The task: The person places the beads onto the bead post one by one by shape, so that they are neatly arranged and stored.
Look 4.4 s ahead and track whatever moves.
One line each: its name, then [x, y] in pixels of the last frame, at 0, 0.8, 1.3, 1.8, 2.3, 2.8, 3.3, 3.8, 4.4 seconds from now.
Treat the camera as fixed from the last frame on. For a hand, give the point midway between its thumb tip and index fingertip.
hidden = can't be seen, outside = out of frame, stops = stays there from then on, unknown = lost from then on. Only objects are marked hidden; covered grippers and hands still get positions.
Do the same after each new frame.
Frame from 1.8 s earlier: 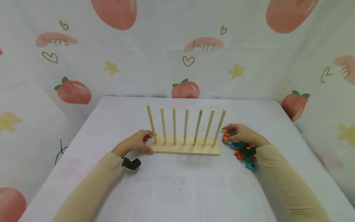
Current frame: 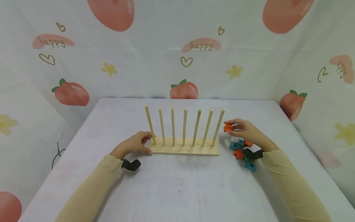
orange star bead: [228, 128] [233, 127] [232, 126] [231, 126] [234, 124] [236, 123] [236, 123] [237, 119] [240, 111]
right hand: [226, 129] [231, 128] [232, 128] [230, 127] [233, 125] [234, 124] [235, 122] [234, 120] [239, 112]

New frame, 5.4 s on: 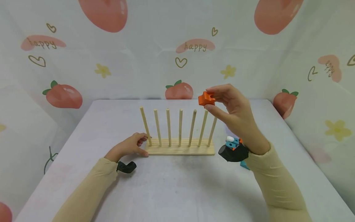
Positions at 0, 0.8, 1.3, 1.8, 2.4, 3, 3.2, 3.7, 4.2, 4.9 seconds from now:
orange star bead: [206, 99] [182, 99] [181, 104] [181, 107] [182, 108] [181, 108] [180, 144] stops
right hand: [206, 99] [179, 100] [177, 105] [178, 108] [178, 110] [178, 109] [178, 109] [178, 110] [180, 106] [209, 103]

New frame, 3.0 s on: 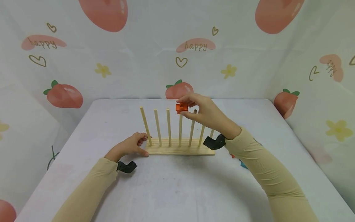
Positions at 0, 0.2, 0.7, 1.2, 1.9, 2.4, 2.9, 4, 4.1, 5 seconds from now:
orange star bead: [181, 108] [180, 144] stops
right hand: [178, 109] [178, 109] [178, 109] [180, 106] [209, 103] [229, 113] [230, 136] [233, 155] stops

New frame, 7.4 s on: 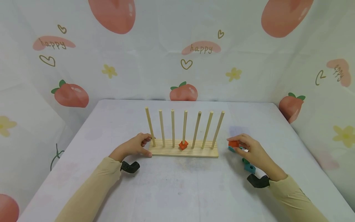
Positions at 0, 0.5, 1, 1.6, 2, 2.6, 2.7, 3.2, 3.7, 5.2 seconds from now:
orange star bead: [234, 144] [234, 140] [238, 129] [237, 116] [227, 111] [206, 109] [202, 109] [189, 108] [186, 107] [184, 141]
right hand: [230, 146] [232, 140] [236, 130] [236, 116] [227, 110] [206, 109] [202, 109] [189, 109] [185, 109] [184, 111]

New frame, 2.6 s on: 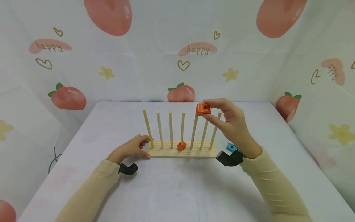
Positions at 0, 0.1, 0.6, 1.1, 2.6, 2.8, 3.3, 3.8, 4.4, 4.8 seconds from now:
orange star bead: [203, 109] [199, 109] [186, 109] [183, 108] [182, 142] stops
right hand: [203, 109] [199, 110] [186, 110] [182, 110] [181, 112] [181, 112] [181, 112] [182, 111] [218, 97] [234, 102]

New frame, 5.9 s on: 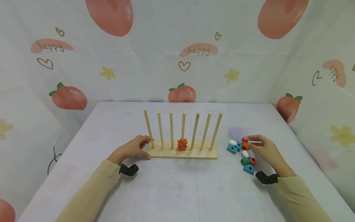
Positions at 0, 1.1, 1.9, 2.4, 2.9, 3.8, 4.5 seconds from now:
orange star bead: [246, 146] [246, 145] [248, 144] [250, 138] [248, 128] [240, 117] [216, 109]
right hand: [247, 141] [243, 146] [245, 145] [247, 138] [246, 128] [239, 117] [213, 108]

